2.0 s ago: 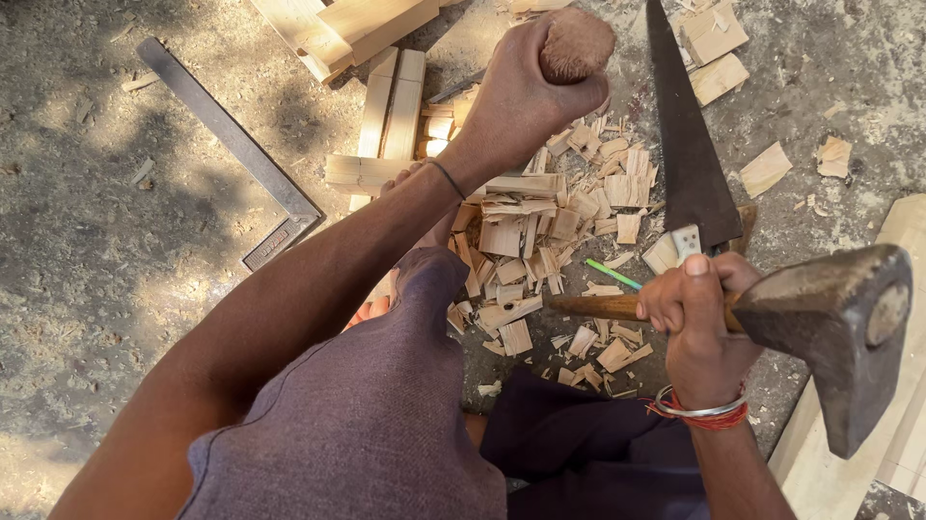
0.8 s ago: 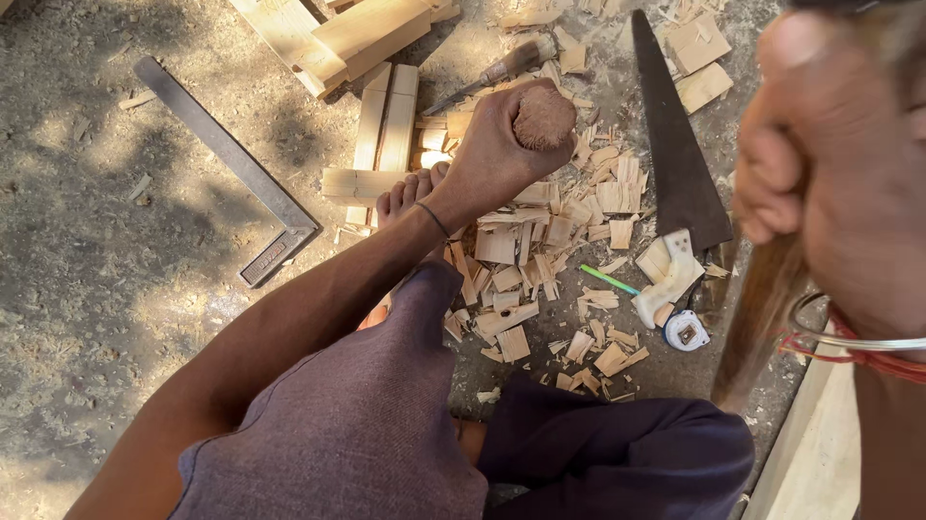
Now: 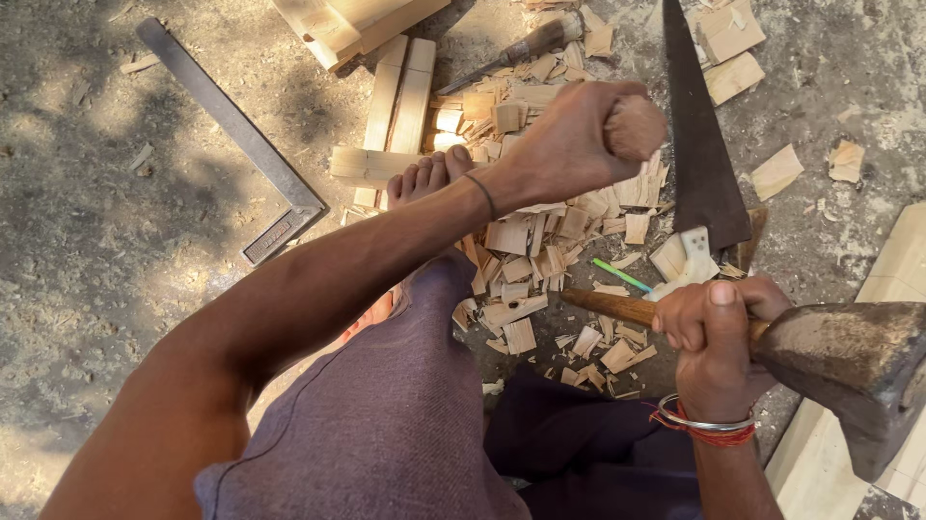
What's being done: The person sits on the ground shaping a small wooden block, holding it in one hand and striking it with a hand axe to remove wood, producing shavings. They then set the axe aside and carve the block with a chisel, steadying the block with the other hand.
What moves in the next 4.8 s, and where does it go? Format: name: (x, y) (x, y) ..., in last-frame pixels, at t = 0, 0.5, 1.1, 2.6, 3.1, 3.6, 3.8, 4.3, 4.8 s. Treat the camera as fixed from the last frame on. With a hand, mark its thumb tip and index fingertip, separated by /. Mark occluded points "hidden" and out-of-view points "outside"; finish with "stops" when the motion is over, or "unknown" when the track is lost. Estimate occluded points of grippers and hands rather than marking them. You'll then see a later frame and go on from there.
hand axe with wooden handle: (774, 342) (758, 358) (774, 369) (848, 308) (878, 290) (720, 217) (784, 317) (779, 367) (755, 364)
wide chisel with thick wooden handle: (622, 134) (586, 106) (575, 74) (624, 90) (619, 103) (566, 104) (560, 81) (568, 55) (600, 67)
left hand: (627, 162)/(636, 115) (621, 130)/(606, 71) (614, 99)/(582, 38) (659, 122)/(651, 66) (647, 136)/(641, 73) (607, 121)/(592, 106) (598, 70)/(584, 67) (625, 62)/(605, 45) (654, 83)/(629, 61)
right hand: (717, 283)/(712, 312) (711, 301)/(706, 325) (735, 311)/(723, 338) outside/(914, 285) (787, 145)/(782, 174) (687, 225)/(696, 250) (721, 267)/(718, 286) (730, 306)/(718, 340) (710, 303)/(700, 330)

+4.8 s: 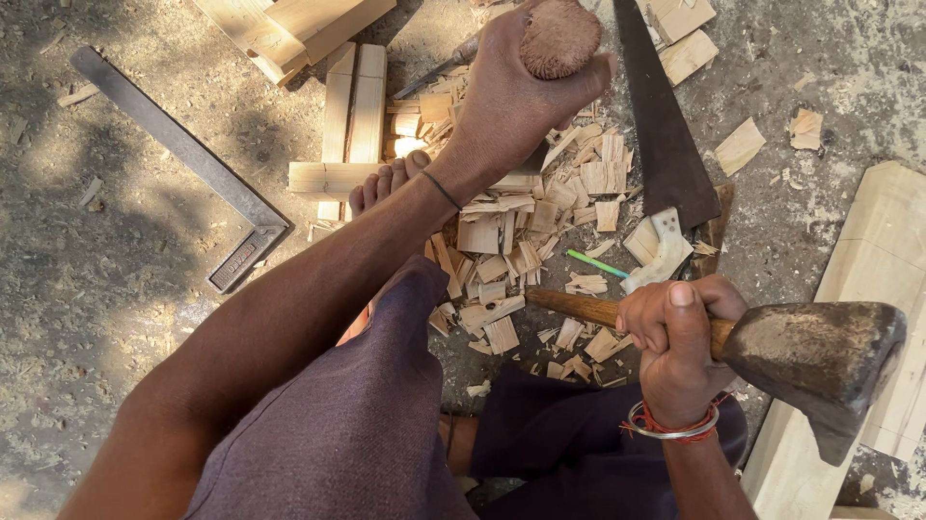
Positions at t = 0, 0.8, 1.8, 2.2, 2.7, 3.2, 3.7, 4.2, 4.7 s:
hand axe with wooden handle: (734, 342) (731, 339) (781, 298) (808, 183) (750, 241) (735, 369) (709, 372) (716, 353) (729, 365)
wide chisel with thick wooden handle: (553, 58) (569, 66) (618, 89) (607, 134) (565, 116) (526, 68) (407, 115) (396, 117) (399, 111)
small rectangular wooden block: (398, 179) (398, 179) (398, 179) (398, 179) (398, 179) (398, 179) (409, 134) (407, 164) (403, 149)
left hand: (607, 70)/(581, 49) (626, 78)/(602, 59) (666, 116)/(646, 65) (633, 161)/(625, 89) (602, 132)/(583, 99) (543, 101)/(533, 50) (468, 165)/(473, 154) (441, 184)/(449, 160) (448, 187)/(455, 142)
right hand: (684, 286)/(677, 313) (682, 283)/(674, 314) (849, 248)/(823, 276) (732, 192)/(736, 220) (685, 229)/(685, 259) (696, 313)/(688, 340) (671, 312)/(664, 336) (678, 295)/(671, 322) (696, 304)/(688, 327)

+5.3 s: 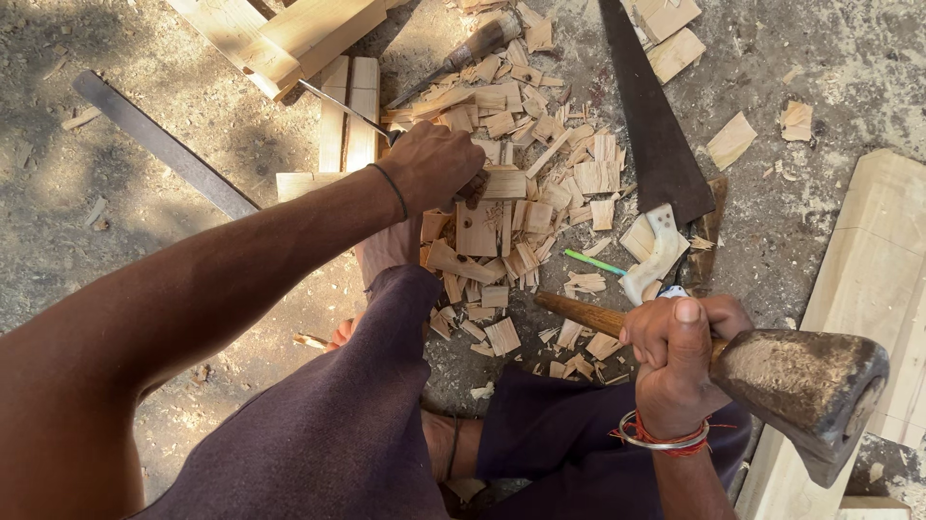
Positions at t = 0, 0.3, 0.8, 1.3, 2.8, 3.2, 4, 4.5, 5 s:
hand axe with wooden handle: (725, 361) (726, 362) (739, 357) (739, 358) (740, 360) (728, 339) (678, 269) (677, 275) (722, 213)
wide chisel with thick wooden handle: (398, 142) (397, 134) (520, 53) (548, 62) (521, 93) (524, 132) (503, 147) (498, 142) (492, 141)
left hand: (448, 213)/(455, 172) (472, 199)/(473, 160) (589, 41)/(574, 25) (589, 98)/(554, 49) (578, 120)/(549, 93) (579, 157)/(553, 128) (561, 173)/(532, 167) (557, 166)/(520, 168) (550, 168)/(521, 162)
right hand: (690, 302)/(685, 325) (693, 301)/(688, 325) (705, 298)/(694, 330) (706, 299)/(696, 329) (705, 303)/(695, 331) (683, 294)/(687, 328) (674, 174)/(662, 221) (719, 146)/(695, 222) (645, 170)/(652, 225)

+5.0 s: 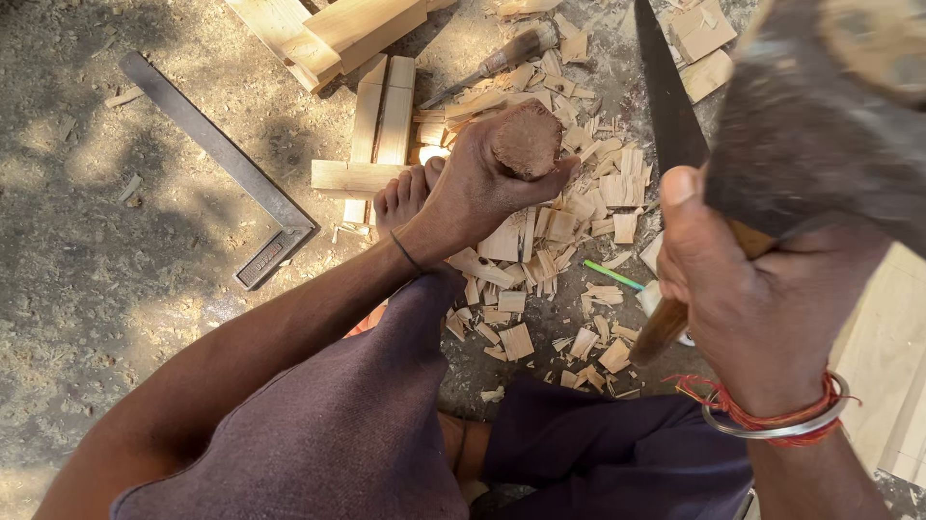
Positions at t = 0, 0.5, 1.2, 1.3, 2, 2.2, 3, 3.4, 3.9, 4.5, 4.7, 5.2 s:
hand axe with wooden handle: (752, 231) (702, 295) (766, 350) (773, 353) (737, 349) (747, 362) (754, 363) (756, 363) (753, 361) (810, 351) (745, 235) (853, 286)
wide chisel with thick wooden handle: (521, 146) (499, 159) (465, 138) (510, 141) (538, 78) (543, 103) (542, 103) (541, 103) (585, 116) (609, 137) (610, 146) (597, 159)
left hand: (576, 177)/(547, 169) (547, 188)/(528, 179) (547, 156)/(534, 152) (565, 165)/(554, 154) (581, 57)/(559, 71) (602, 120)/(583, 95) (602, 126)/(587, 99) (600, 124)/(583, 96) (630, 150)/(612, 99) (647, 167)/(638, 128) (645, 188)/(641, 147) (636, 194)/(630, 158)
right hand: (678, 184)/(680, 239) (642, 265)/(646, 282) (727, 295)/(721, 322) (731, 298)/(727, 322) (700, 296)/(696, 320) (709, 304)/(704, 330) (717, 308)/(710, 332) (717, 307)/(712, 330) (717, 305)/(710, 329) outside/(896, 349) (721, 226)/(729, 277) (725, 220)/(721, 269)

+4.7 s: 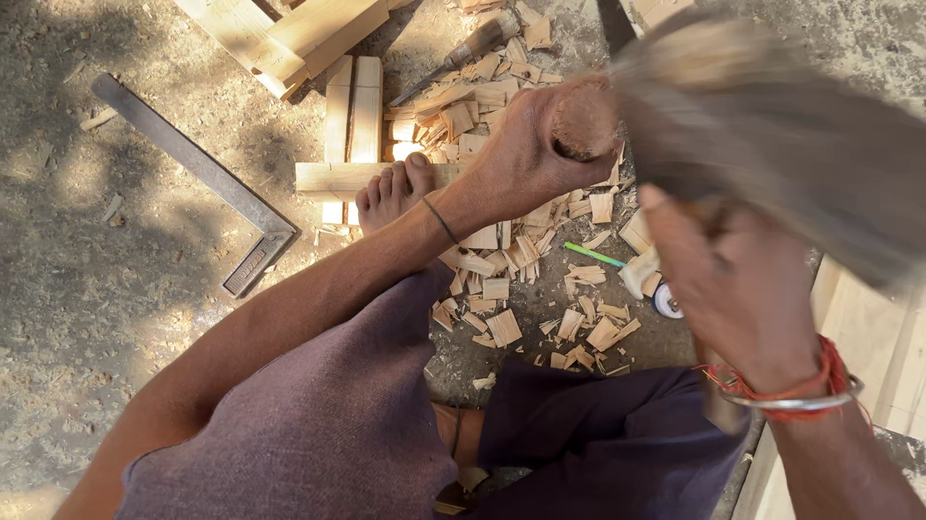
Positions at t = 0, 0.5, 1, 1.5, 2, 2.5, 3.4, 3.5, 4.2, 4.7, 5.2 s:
hand axe with wooden handle: (709, 202) (810, 241) (791, 287) (813, 310) (710, 227) (677, 229) (831, 284) (779, 278) (703, 295) stops
wide chisel with thick wooden handle: (577, 127) (567, 142) (521, 103) (555, 123) (555, 140) (558, 145) (547, 137) (550, 146) (517, 35) (508, 54) (534, 75)
left hand: (615, 165)/(608, 125) (608, 172)/(600, 138) (573, 139)/(551, 110) (606, 153)/(585, 134) (608, 170)/(596, 145) (607, 180)/(597, 153) (592, 170)/(570, 154) (587, 181)/(571, 156) (555, 60)/outside (549, 74)/(538, 21) (576, 100)/(554, 28)
right hand: (684, 195)/(698, 245) (684, 187)/(688, 237) (732, 247)/(729, 261) (765, 266)/(758, 302) (659, 207)/(678, 222) (651, 221)/(669, 231) (731, 218)/(721, 267) (689, 204)/(687, 229) (655, 254)/(661, 270) stops

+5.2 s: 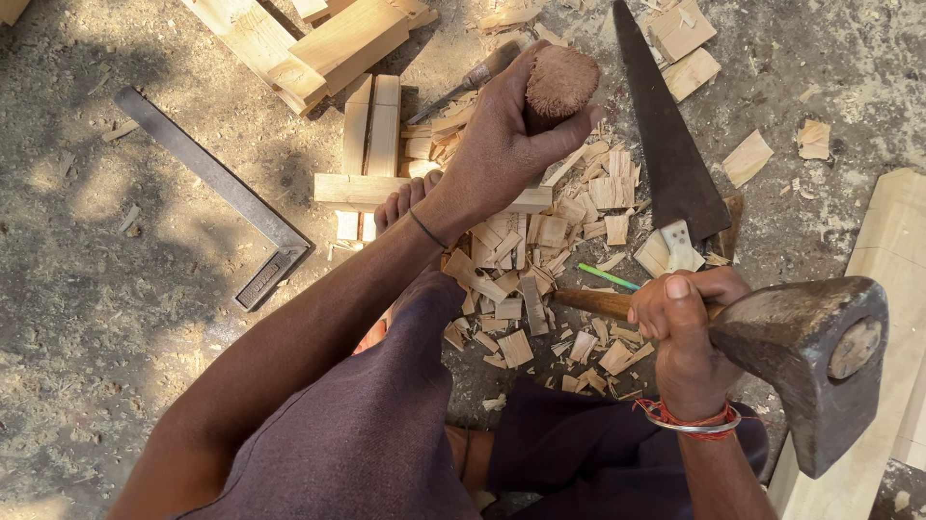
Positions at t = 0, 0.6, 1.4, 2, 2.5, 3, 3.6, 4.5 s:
hand axe with wooden handle: (726, 325) (781, 304) (862, 237) (840, 272) (838, 262) (803, 279) (765, 298) (752, 353)
wide chisel with thick wooden handle: (553, 98) (584, 106) (558, 83) (556, 99) (574, 101) (575, 103) (574, 126) (521, 93)
left hand: (594, 124)/(573, 52) (621, 138)/(614, 96) (602, 109)/(587, 79) (600, 130)/(588, 84) (612, 133)/(606, 89) (608, 135)/(600, 99) (606, 162)/(597, 116) (581, 113)/(557, 80)
right hand: (677, 281)/(676, 300) (850, 235)/(834, 279) (782, 203)/(779, 213) (761, 234)/(747, 258) (773, 229)/(756, 286) unknown

